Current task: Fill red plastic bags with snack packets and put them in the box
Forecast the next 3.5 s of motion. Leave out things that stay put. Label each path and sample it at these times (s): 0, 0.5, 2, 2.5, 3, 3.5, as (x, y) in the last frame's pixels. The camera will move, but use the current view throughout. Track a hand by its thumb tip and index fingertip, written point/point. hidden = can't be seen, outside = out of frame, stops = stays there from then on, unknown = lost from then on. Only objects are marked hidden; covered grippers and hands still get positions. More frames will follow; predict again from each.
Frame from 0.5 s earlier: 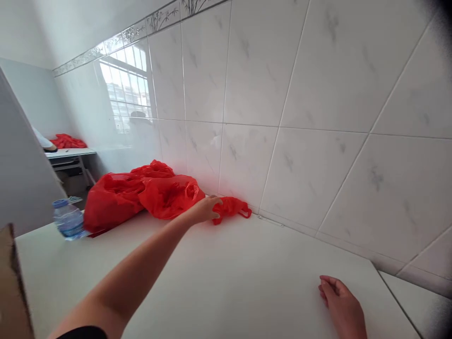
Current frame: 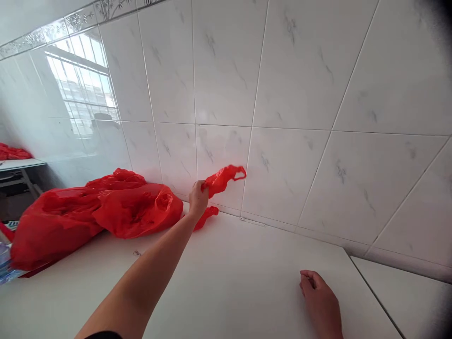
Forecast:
empty red plastic bag: (221, 179) (269, 254) (297, 298) (262, 326) outside outside
left hand: (210, 188)/(209, 187) (248, 256)/(247, 261) (267, 287)/(265, 299) (218, 261)/(216, 261) (235, 325)/(255, 314) (243, 317)/(252, 311)
right hand: (301, 276)/(300, 277) (278, 265)/(278, 263) (280, 281)/(280, 299) outside/(274, 329) outside/(272, 338) (321, 329)/(310, 317)

